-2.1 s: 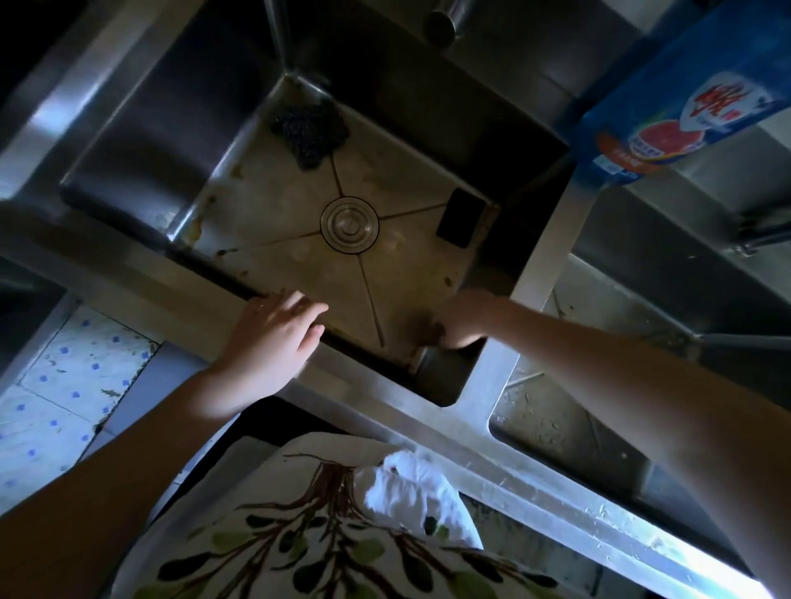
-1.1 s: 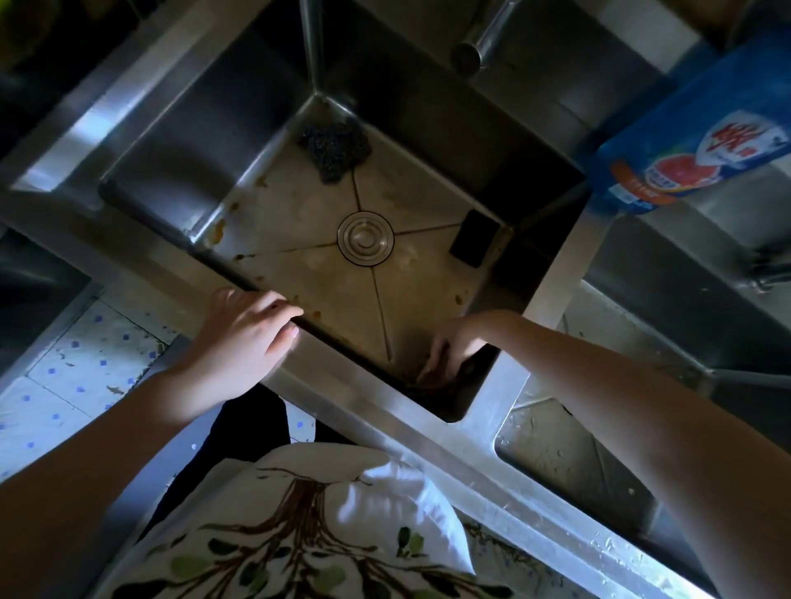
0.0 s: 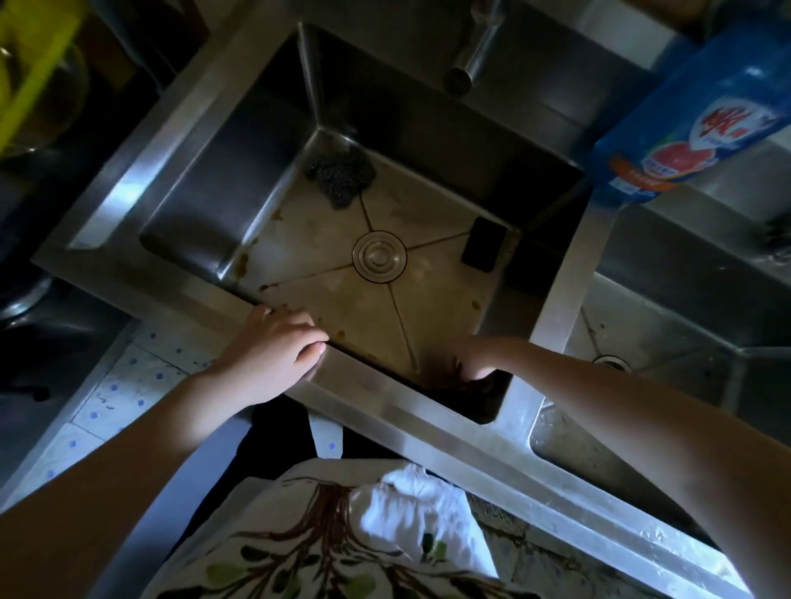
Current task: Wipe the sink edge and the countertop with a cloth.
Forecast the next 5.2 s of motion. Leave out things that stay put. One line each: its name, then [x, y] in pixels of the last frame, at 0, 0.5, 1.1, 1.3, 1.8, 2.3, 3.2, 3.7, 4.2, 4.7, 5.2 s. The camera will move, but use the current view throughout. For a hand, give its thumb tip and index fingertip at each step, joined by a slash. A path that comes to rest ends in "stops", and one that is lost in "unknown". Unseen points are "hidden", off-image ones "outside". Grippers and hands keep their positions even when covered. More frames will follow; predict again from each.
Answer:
brown cloth: [442, 371] [412, 376] [291, 313] [332, 335] [337, 340] [223, 276] [409, 374] [293, 315] [200, 265] [261, 298] [356, 348]
left hand: [317, 339]/[319, 355] [260, 326]/[271, 318] [219, 307]/[237, 300] [240, 308]/[255, 302] [236, 294]/[249, 295] [149, 267]/[175, 267] [248, 304]/[257, 303] [172, 276]/[191, 273] [110, 261]/[139, 257] [169, 284]/[188, 279] [272, 322]/[281, 316]
right hand: [465, 373]/[459, 367] [425, 381]/[419, 377] [301, 319]/[290, 312] [343, 345]/[334, 342] [345, 343]/[338, 344] [234, 286]/[229, 292] [423, 380]/[415, 383] [300, 316]/[293, 322] [204, 260]/[206, 277] [266, 294]/[274, 302] [366, 347]/[365, 360]

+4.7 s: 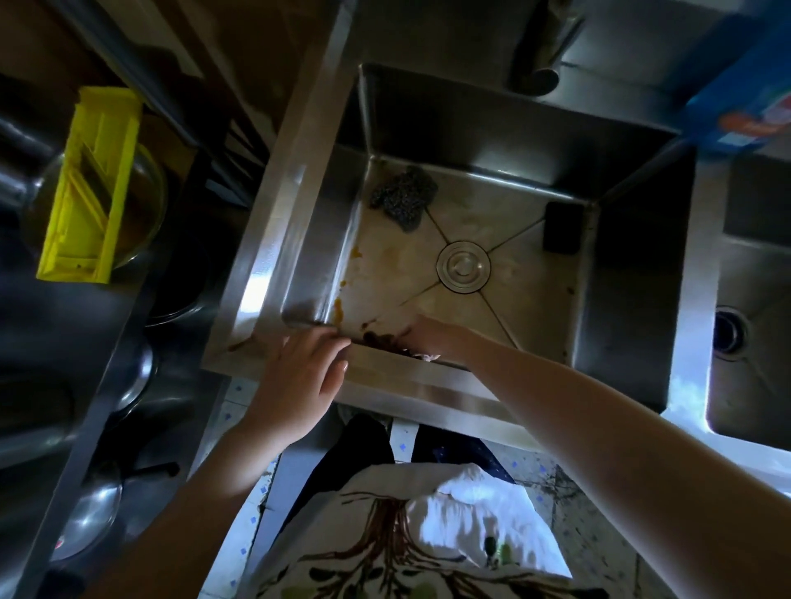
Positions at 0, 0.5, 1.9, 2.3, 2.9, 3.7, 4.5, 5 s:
brown cloth: [389, 343] [488, 368] [422, 352] [350, 327] [319, 287] [329, 269] [362, 167] [358, 156]
left hand: [342, 361]/[344, 348] [437, 371]/[432, 360] [352, 331]/[352, 320] [276, 300]/[284, 288] [279, 215]/[290, 190] [314, 142]/[321, 111] [335, 99]/[348, 74] [335, 105]/[349, 79]
right hand: [396, 339]/[399, 343] [500, 365]/[498, 377] [431, 341]/[433, 354] [355, 323]/[362, 335] [324, 274]/[322, 277] [329, 266]/[326, 268] [350, 171]/[353, 166] [350, 162]/[354, 155]

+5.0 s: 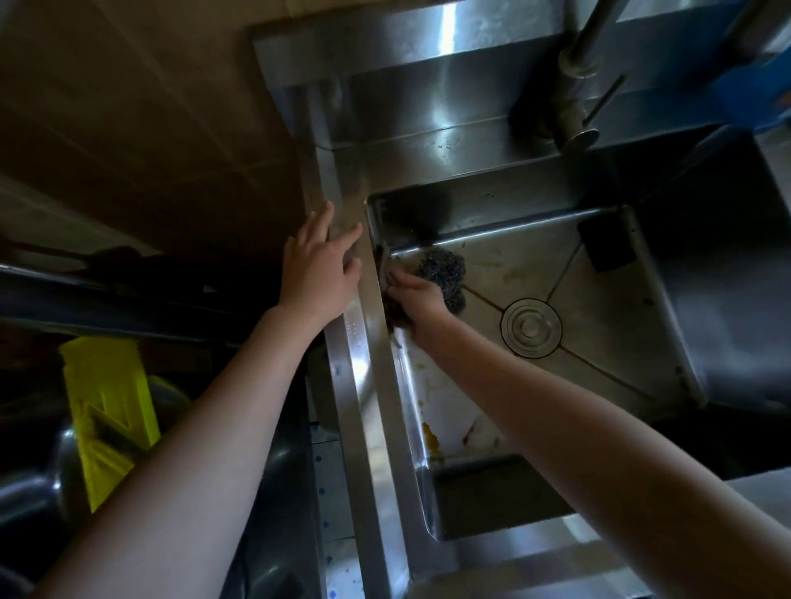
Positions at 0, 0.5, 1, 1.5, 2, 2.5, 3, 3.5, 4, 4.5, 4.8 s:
brown cloth: [389, 282] [403, 348] [523, 199] [444, 218] [617, 175] [461, 221] [583, 190] [472, 213] [597, 188] [464, 219] [513, 226]
left hand: [358, 255]/[358, 220] [358, 236]/[354, 213] [412, 189]/[419, 160] [400, 201]/[417, 159] [404, 199]/[415, 161] [406, 196]/[415, 160] [407, 199]/[417, 161] [408, 199]/[415, 159] stops
right hand: [386, 294]/[383, 281] [412, 360]/[403, 344] [538, 192]/[535, 187] [449, 210]/[447, 213] [627, 161]/[653, 159] [444, 222]/[457, 214] [578, 186]/[615, 182] [458, 215]/[479, 209] [602, 186]/[625, 177] [460, 219]/[465, 213] [509, 229]/[520, 214]

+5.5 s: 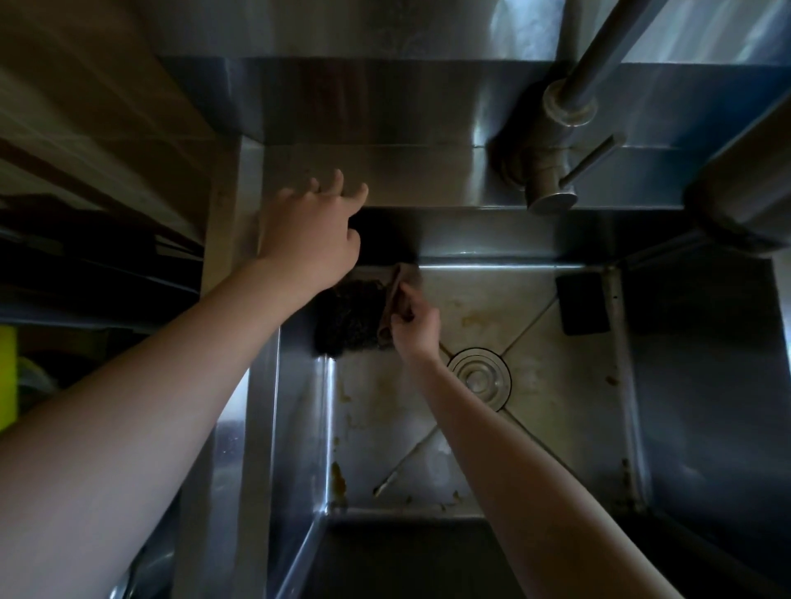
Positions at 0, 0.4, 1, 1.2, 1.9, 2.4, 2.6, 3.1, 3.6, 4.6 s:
brown cloth: [395, 300] [450, 291] [440, 296] [473, 297] [451, 291] [456, 296] [506, 302] [457, 299] [498, 333] [388, 406]
left hand: [347, 222]/[362, 174] [349, 221]/[363, 172] [348, 223]/[362, 174] [348, 222]/[362, 173] [352, 223]/[362, 172] [418, 235]/[443, 179] [418, 239]/[442, 180] [430, 243]/[441, 183] [426, 242]/[427, 190] [349, 302]/[364, 246]
right hand: [400, 322]/[400, 287] [479, 310]/[475, 274] [446, 325]/[431, 294] [478, 326]/[465, 299] [453, 319]/[437, 296] [461, 323]/[449, 307] [508, 326]/[498, 309] [457, 323]/[444, 302] [494, 371]/[480, 342] [408, 427]/[375, 418]

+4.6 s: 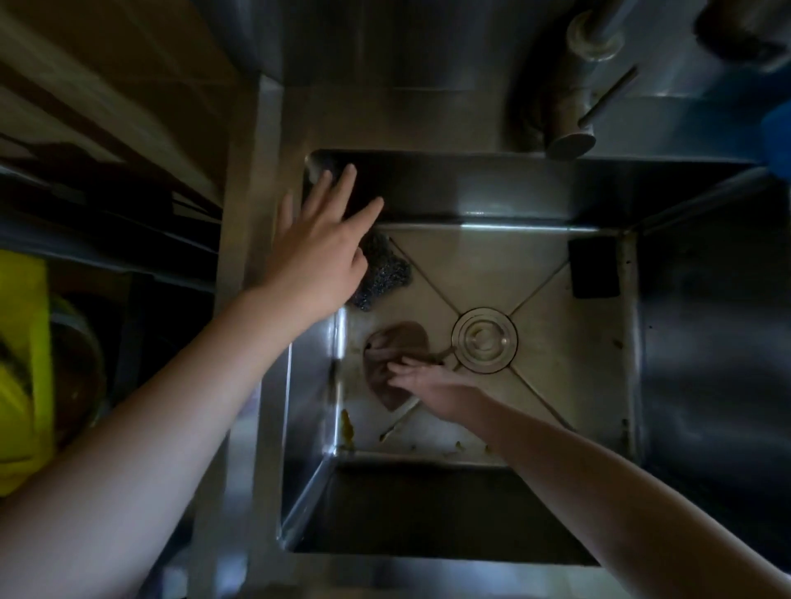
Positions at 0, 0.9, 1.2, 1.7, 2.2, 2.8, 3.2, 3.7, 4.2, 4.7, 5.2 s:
brown cloth: [395, 361] [381, 370] [364, 345] [405, 392] [367, 423] [379, 424] [398, 336] [410, 424] [380, 421] [479, 426] [428, 413]
left hand: [362, 245]/[380, 189] [274, 339]/[280, 288] [266, 381]/[274, 332] [259, 430]/[267, 383] [261, 441]/[264, 392] [292, 471]/[287, 423] [294, 475]/[281, 424] [314, 494]/[305, 450] [342, 541]/[326, 504] [391, 575]/[378, 535] [416, 580]/[397, 547]
right hand: [414, 381]/[383, 372] [398, 394]/[381, 383] [373, 376]/[347, 362] [423, 415]/[399, 403] [396, 456]/[371, 450] [414, 454]/[375, 454] [419, 360]/[389, 341] [454, 450]/[419, 455] [422, 439]/[379, 445] [536, 443]/[487, 459] [469, 436]/[425, 429]

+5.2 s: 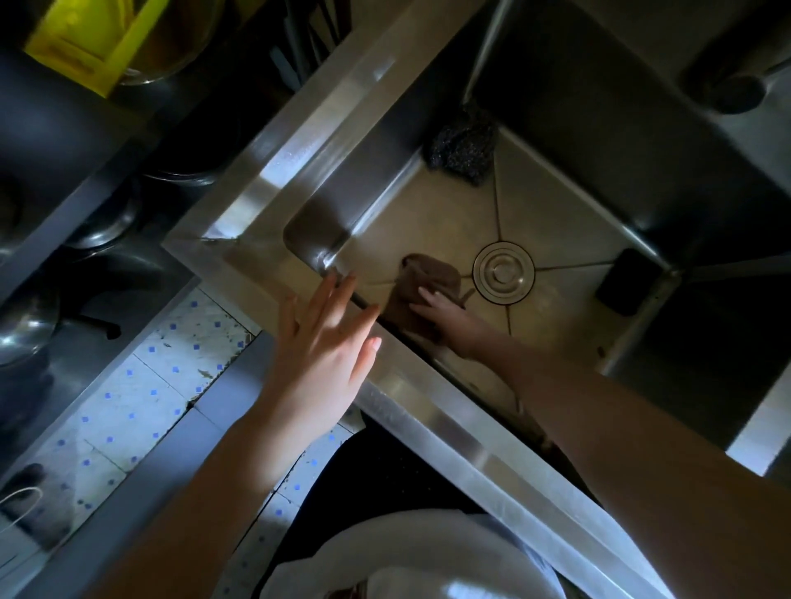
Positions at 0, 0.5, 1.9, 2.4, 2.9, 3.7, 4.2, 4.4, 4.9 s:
brown cloth: [423, 290] [484, 351] [477, 338] [525, 385] [539, 390] [598, 340] [555, 351] [554, 348] [542, 322]
left hand: [369, 336]/[364, 313] [393, 353]/[383, 330] [458, 428]/[448, 396] [460, 419]/[451, 386] [473, 412]/[456, 381] [502, 424]/[487, 397] [503, 422]/[489, 395] [501, 410]/[485, 380] [487, 397]/[474, 369]
right hand: [442, 330]/[411, 301] [520, 380]/[475, 368] [487, 389]/[451, 358] [525, 424]/[519, 405] [554, 429]/[545, 398] [562, 367]/[595, 327] [544, 376]/[543, 335] [542, 368]/[546, 329] [531, 345]/[524, 308]

